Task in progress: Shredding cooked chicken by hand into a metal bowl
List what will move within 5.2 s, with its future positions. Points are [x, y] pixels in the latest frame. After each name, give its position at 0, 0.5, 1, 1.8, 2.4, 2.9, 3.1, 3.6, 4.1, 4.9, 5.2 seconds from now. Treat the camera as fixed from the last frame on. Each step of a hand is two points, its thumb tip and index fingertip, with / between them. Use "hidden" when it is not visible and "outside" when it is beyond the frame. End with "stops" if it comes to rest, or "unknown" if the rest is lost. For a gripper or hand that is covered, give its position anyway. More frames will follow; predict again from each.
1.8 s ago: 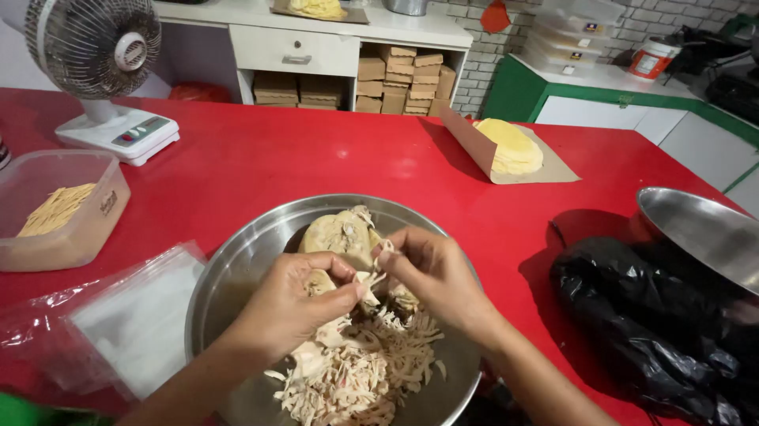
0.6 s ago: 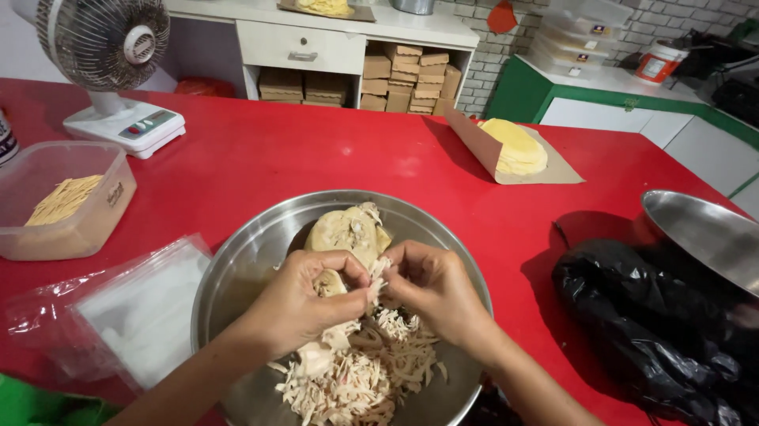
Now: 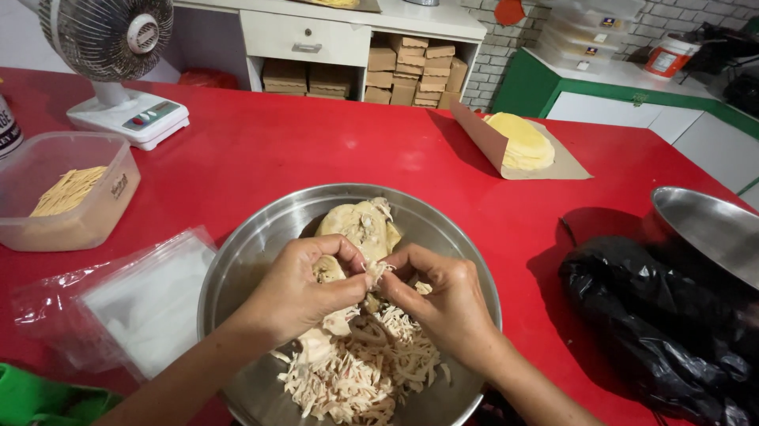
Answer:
piece of cooked chicken: [336, 293] [334, 290] [330, 294] [335, 294] [343, 291] [327, 268] [318, 277] [334, 296] [335, 300] [328, 301] [332, 306]
left hand: [372, 279]/[365, 281] [369, 272]/[358, 277] [367, 280]/[357, 285] [374, 276]/[371, 285] [368, 261]/[351, 267] [314, 202]/[308, 216] [332, 228]/[336, 225] [372, 265]/[379, 266] [382, 271]/[369, 274] [377, 270]/[367, 274] [376, 275]/[372, 277]
right hand: [379, 277]/[380, 282] [376, 275]/[367, 264] [406, 256]/[407, 264] [374, 277]/[368, 264] [376, 306]/[377, 289] [395, 273]/[401, 267] [413, 259]/[420, 251] [385, 279]/[387, 251] [394, 258]/[390, 252] [385, 269]/[396, 250] [393, 269]/[401, 257]

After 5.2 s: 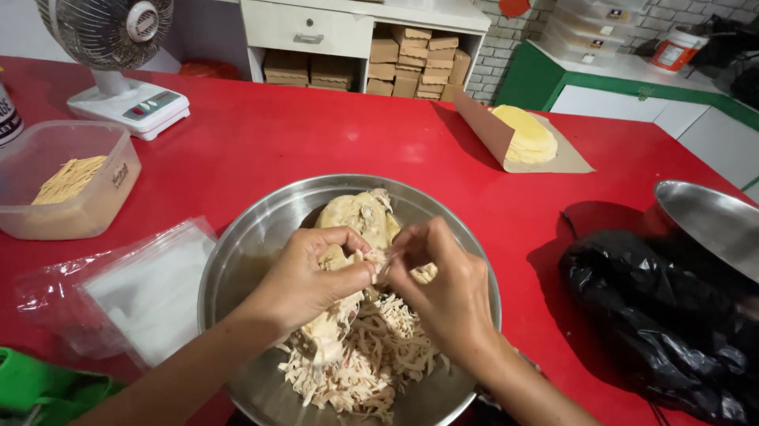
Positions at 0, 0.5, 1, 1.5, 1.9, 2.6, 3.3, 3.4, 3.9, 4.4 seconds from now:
left hand: [377, 268]/[373, 270] [381, 282]/[367, 283] [374, 268]/[366, 285] [372, 287]/[366, 288] [381, 293]/[375, 284] [355, 266]/[352, 258] [372, 278]/[373, 268] [372, 280]/[370, 273] [378, 280]/[366, 287] [378, 289]/[367, 295]
right hand: [394, 262]/[403, 250] [384, 283]/[381, 271] [372, 278]/[372, 266] [388, 270]/[382, 261] [387, 273]/[389, 255] [363, 287]/[364, 269] [397, 256]/[394, 245] [376, 273]/[368, 264] [392, 261]/[389, 258] [397, 271]/[393, 256]

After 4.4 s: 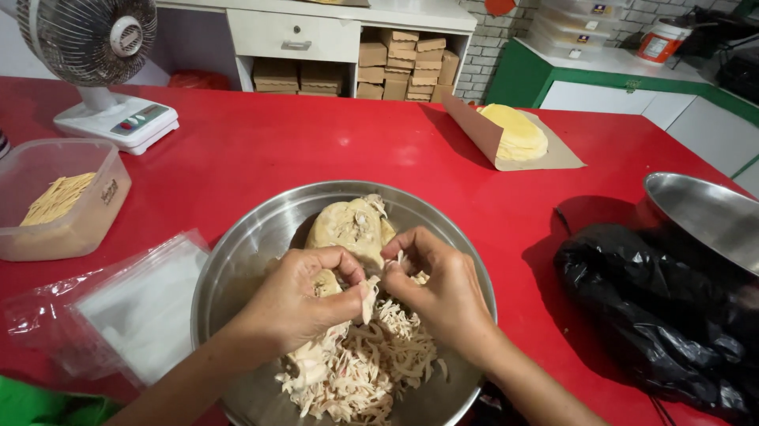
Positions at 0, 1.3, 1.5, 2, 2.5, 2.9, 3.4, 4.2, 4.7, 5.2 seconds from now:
left hand: [371, 294]/[361, 301] [367, 274]/[360, 279] [369, 272]/[364, 278] [354, 282]/[354, 284] [363, 290]/[357, 293] [358, 291]/[351, 294] [369, 278]/[357, 280] [366, 274]/[363, 287] [370, 288]/[365, 288] [368, 270]/[360, 297]
right hand: [390, 275]/[386, 260] [394, 259]/[379, 252] [373, 274]/[375, 279] [409, 255]/[406, 257] [393, 261]/[389, 259] [399, 260]/[399, 264] [373, 280]/[369, 270] [367, 275]/[360, 265] [367, 282]/[362, 267] [372, 276]/[378, 273]

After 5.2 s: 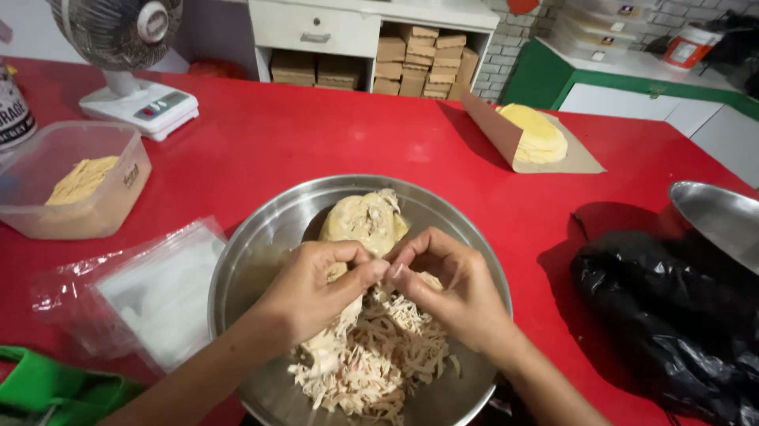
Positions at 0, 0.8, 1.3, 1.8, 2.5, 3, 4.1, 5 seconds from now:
piece of cooked chicken: [337, 308] [372, 282] [359, 278] [335, 289] [337, 301] [341, 298] stops
left hand: [386, 265]/[376, 293] [383, 292]/[380, 253] [363, 255]/[357, 239] [391, 276]/[382, 267] [375, 293]/[368, 286] [379, 285]/[368, 283] [387, 280]/[381, 290] [377, 293]/[366, 290]
right hand: [390, 272]/[396, 269] [392, 281]/[397, 274] [395, 265]/[397, 261] [401, 266]/[412, 238] [414, 259]/[438, 241] [384, 287]/[407, 266] [390, 274]/[390, 268] [389, 287]/[391, 295]

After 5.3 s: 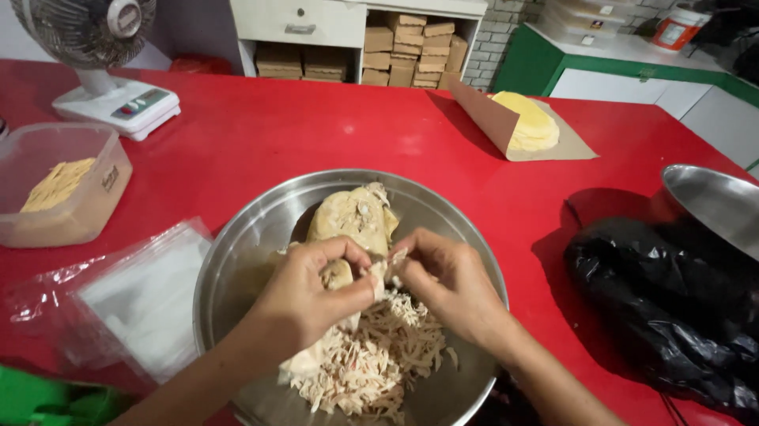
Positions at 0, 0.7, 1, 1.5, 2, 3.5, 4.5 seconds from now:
left hand: [381, 286]/[370, 287] [373, 277]/[366, 278] [385, 305]/[377, 304] [376, 291]/[363, 293] [370, 279]/[360, 283] [371, 266]/[364, 263] [367, 266]/[363, 279]
right hand: [398, 264]/[390, 271] [374, 283]/[371, 267] [395, 259]/[398, 270] [385, 276]/[394, 280] [377, 277]/[376, 275] [375, 271]/[367, 256] [410, 240]/[408, 244]

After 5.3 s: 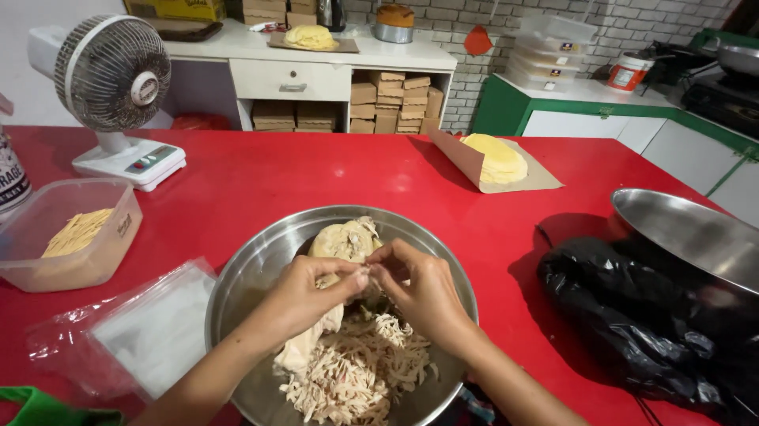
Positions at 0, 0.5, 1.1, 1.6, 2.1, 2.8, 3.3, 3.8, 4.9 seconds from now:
piece of cooked chicken: [315, 319] [325, 322] [361, 302] [315, 290] [296, 325] [325, 309] [367, 312] [364, 279] [356, 293]
left hand: [365, 279]/[368, 270] [353, 260]/[352, 264] [394, 330]/[392, 247] [318, 252]/[307, 234] [305, 272]/[297, 253] [356, 238]/[336, 222] [369, 250]/[368, 253] [374, 245]/[377, 229] [384, 267]/[384, 255]
right hand: [368, 273]/[367, 264] [337, 318]/[359, 312] [389, 306]/[393, 305] [419, 225]/[425, 225] [430, 236]/[433, 222] [404, 224]/[398, 215] [395, 212]/[394, 209] [376, 225]/[388, 209] [393, 247]/[378, 235]

